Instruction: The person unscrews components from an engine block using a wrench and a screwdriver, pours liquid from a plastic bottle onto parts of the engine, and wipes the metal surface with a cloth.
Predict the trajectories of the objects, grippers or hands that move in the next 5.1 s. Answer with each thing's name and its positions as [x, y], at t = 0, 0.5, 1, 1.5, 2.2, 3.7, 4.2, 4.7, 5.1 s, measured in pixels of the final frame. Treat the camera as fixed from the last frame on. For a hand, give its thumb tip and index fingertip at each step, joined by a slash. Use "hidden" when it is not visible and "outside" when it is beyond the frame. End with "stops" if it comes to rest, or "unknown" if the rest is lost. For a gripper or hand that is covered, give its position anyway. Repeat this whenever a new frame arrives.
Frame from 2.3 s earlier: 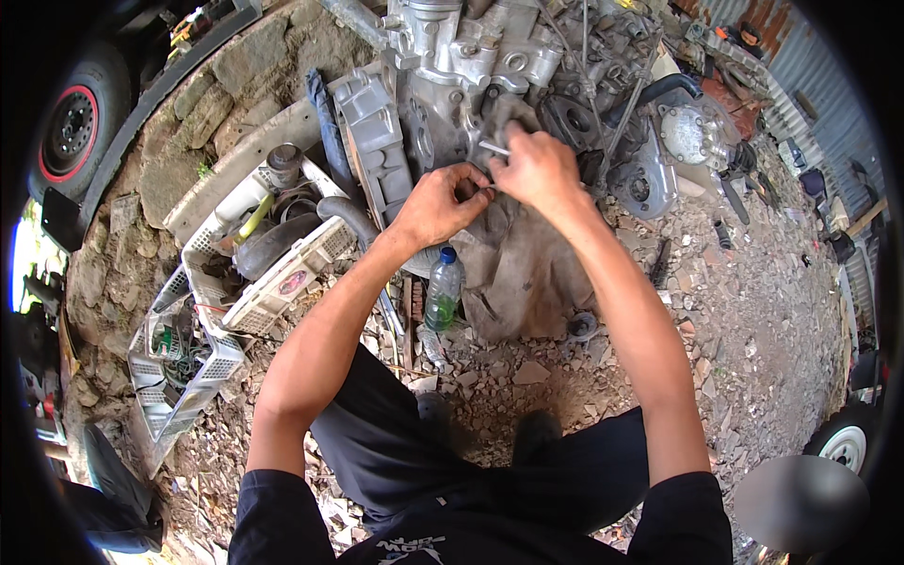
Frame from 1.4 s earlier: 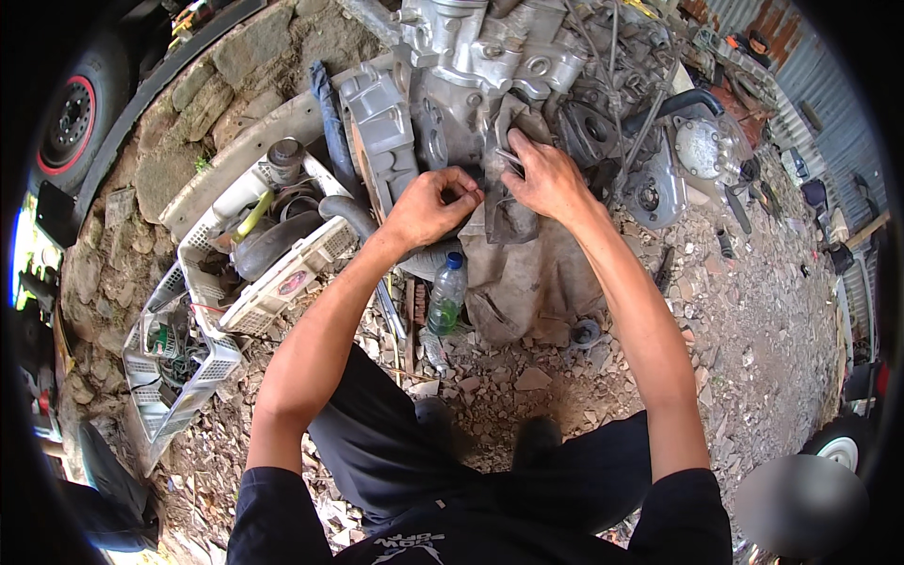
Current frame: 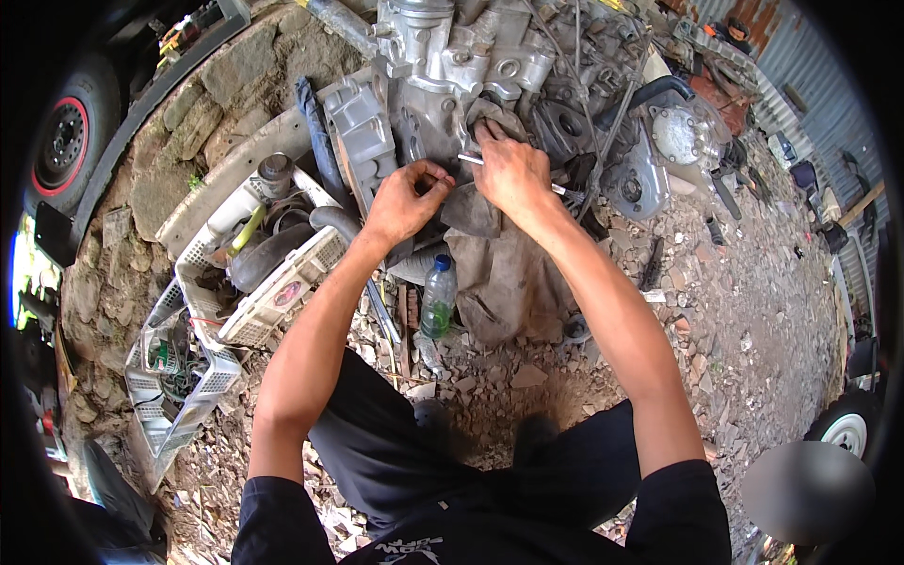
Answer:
dirty brown cloth rag: [508, 254] [524, 244] [505, 252] [536, 320] [552, 325] stops
plastic bottle with blue cap and green liquid: [438, 297] [438, 297] [438, 297] [438, 297] [438, 297] [454, 286] [655, 101] [645, 58] [633, 49]
thin silver screwdriver: [511, 174] [556, 122] [484, 149] [550, 251] [467, 277] [397, 255] hidden hidden hidden
left hand: [447, 184]/[442, 181] [430, 183]/[430, 180] [429, 196]/[421, 189] [440, 244]/[434, 234] [449, 264]/[428, 269] [420, 177]/[420, 200] [449, 161]/[447, 180] [453, 142]/[452, 160] [454, 112]/[458, 136]
right hand: [480, 163]/[483, 127] [538, 135]/[541, 129] [485, 152]/[491, 127] [543, 256]/[564, 246] [456, 278]/[467, 277] [433, 299]/[459, 262] [616, 96]/[653, 69] [586, 47]/[615, 41] [581, 40]/[601, 31]

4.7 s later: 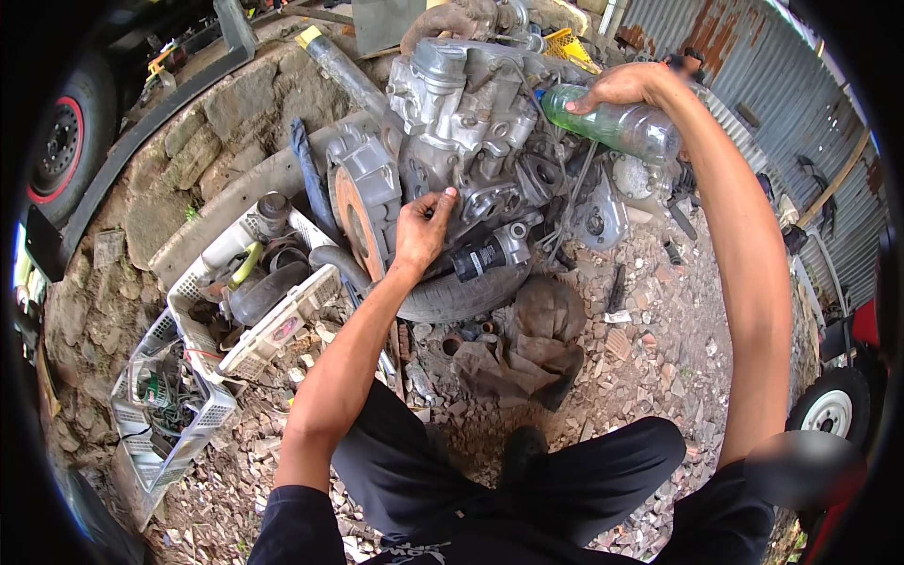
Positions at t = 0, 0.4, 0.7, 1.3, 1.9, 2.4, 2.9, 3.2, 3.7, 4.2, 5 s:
plastic bottle with blue cap and green liquid: [610, 121] [602, 113] [598, 111] [588, 96] [601, 108] [594, 100] [588, 139] [535, 234] [454, 318] [440, 347] [429, 334]
thin silver screwdriver: hidden hidden hidden hidden [449, 124] [463, 152] [450, 231] [443, 275] [442, 277] [441, 279] [445, 293]
left hand: [455, 193]/[451, 207] [458, 167]/[457, 186] [470, 97]/[452, 105] [482, 97]/[468, 79] [464, 130]/[450, 116] [481, 158]/[467, 146] [453, 164]/[454, 173] [451, 199]/[458, 217] [445, 231]/[435, 253] [453, 237]/[439, 258] [450, 240]/[446, 261]
right hand: [566, 116]/[586, 104] [562, 109]/[575, 96] [558, 111]/[577, 91] [564, 105]/[579, 81] [566, 105]/[578, 87] [571, 109]/[580, 82] [563, 131]/[594, 112] [520, 247]/[542, 210] [446, 330]/[461, 297] [435, 358]/[452, 324] [446, 294]/[454, 289]

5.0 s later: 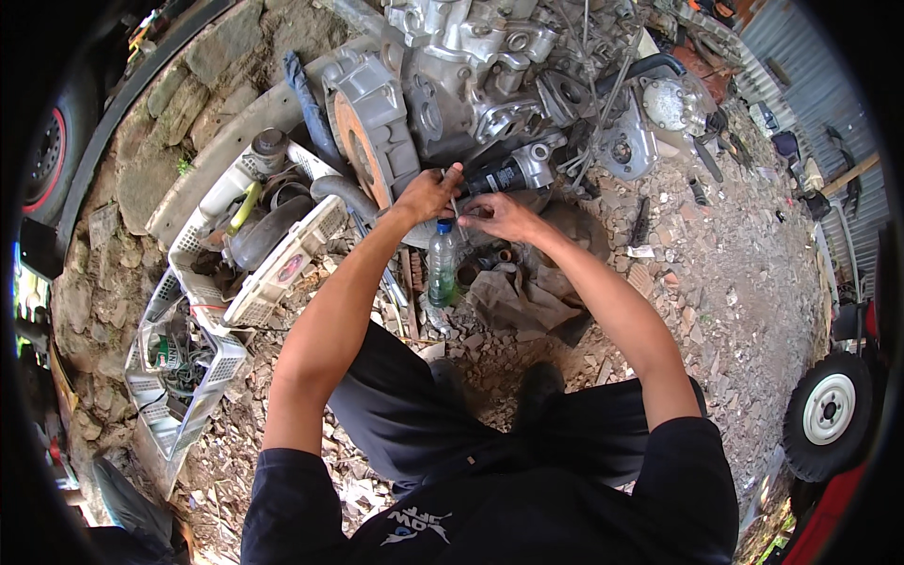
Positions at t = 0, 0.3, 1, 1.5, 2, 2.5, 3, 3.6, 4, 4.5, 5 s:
thin silver screwdriver: [458, 219] [496, 182] [633, 16] [600, 19] [577, 1] [591, 9] [578, 0] [576, 7] [576, 4] stops
left hand: [462, 162]/[458, 184] [514, 125]/[499, 135] outside outside stops
right hand: [458, 220]/[467, 214] [498, 170]/[506, 174] [596, 1]/[582, 3] [566, 13]/[571, 21] [543, 1]/[549, 10] [551, 8]/[555, 20] outside/[555, 9] [542, 11]/[552, 22] [543, 0]/[559, 6] [553, 5]/[560, 16] [543, 11]/[542, 17]

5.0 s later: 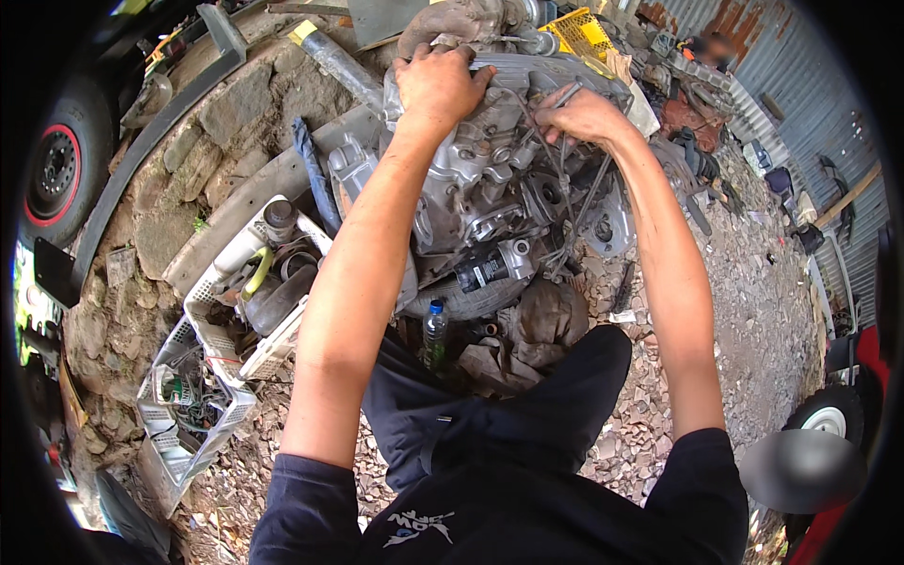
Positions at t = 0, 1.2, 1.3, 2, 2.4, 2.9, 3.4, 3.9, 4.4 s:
dirty brown cloth rag: [528, 339] [528, 339] [528, 339] [523, 356] [520, 357] [535, 343] [522, 350] [537, 345] [538, 345]
thin silver screwdriver: [564, 97] [524, 314] [521, 318] [518, 329] [522, 328] [497, 350] [531, 321] [513, 330] [515, 321]
left hand: [492, 73]/[465, 60] [487, 339]/[477, 335] [476, 349]/[466, 344] [471, 339]/[469, 350] stops
right hand: [532, 116]/[531, 119] [511, 309]/[514, 319] [503, 318]/[504, 325] [502, 334]/[499, 335] [506, 334]/[504, 335] [489, 346]/[491, 341] [513, 322]/[510, 320] [497, 336]/[495, 334] [499, 328]/[501, 326]

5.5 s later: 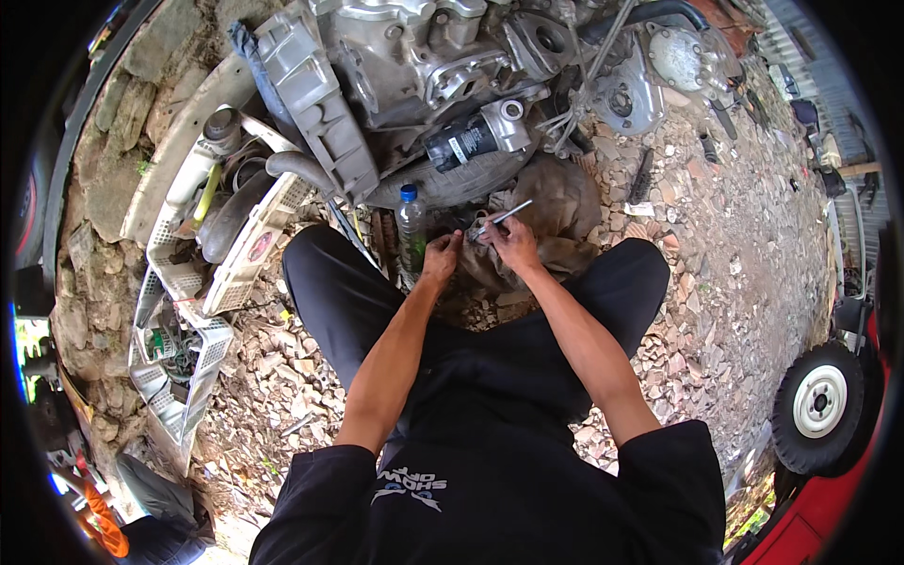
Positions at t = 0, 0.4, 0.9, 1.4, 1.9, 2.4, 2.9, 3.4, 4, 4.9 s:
thin silver screwdriver: [506, 216] [493, 234] [511, 209] [542, 189] outside outside outside outside outside outside
left hand: [460, 231]/[465, 245] [463, 232]/[468, 247] [458, 224]/[461, 243] [456, 215]/[448, 216] outside outside stops
right hand: [486, 224]/[486, 222] [483, 226]/[486, 221] [493, 214]/[493, 213] [519, 190]/[519, 186] outside outside outside outside outside outside

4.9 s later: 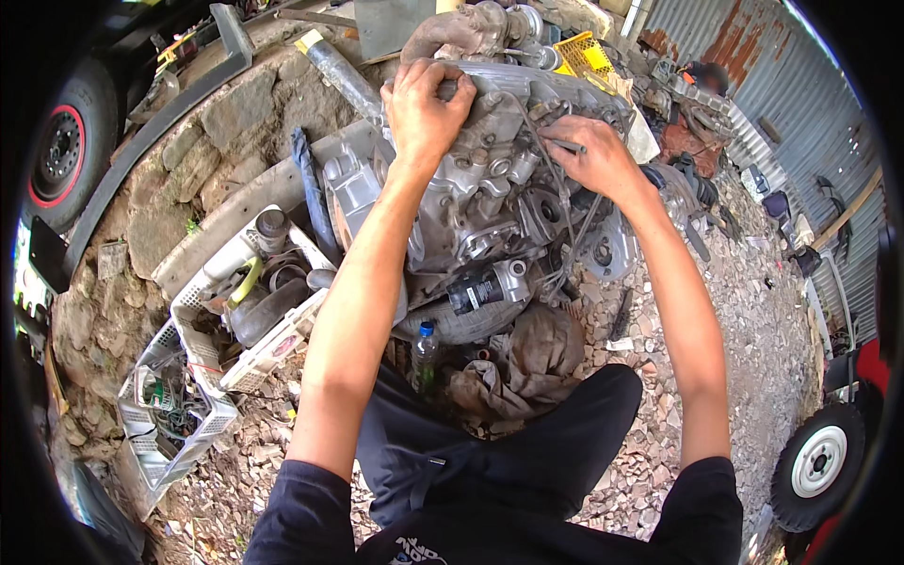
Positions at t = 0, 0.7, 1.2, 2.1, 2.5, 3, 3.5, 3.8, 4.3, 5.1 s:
thin silver screwdriver: [564, 144] [595, 148] [615, 151] [588, 147] [590, 144] [590, 139] [578, 149] [578, 144] [579, 146] [584, 137]
left hand: [467, 81]/[457, 80] [461, 82]/[451, 81] [448, 88]/[443, 88] [478, 132]/[478, 96] [475, 135]/[482, 96] [475, 136]/[486, 95] [473, 137]/[484, 96] [474, 133]/[484, 94] [473, 134]/[481, 96] [471, 133]/[476, 95]
right hand: [547, 142]/[543, 130] [544, 120]/[553, 120] [609, 141]/[599, 142] [566, 146]/[562, 141] [566, 142]/[559, 147] [568, 134]/[560, 139] [560, 141]/[553, 146] [562, 137]/[549, 143] [561, 139]/[553, 143] [557, 134]/[545, 142]

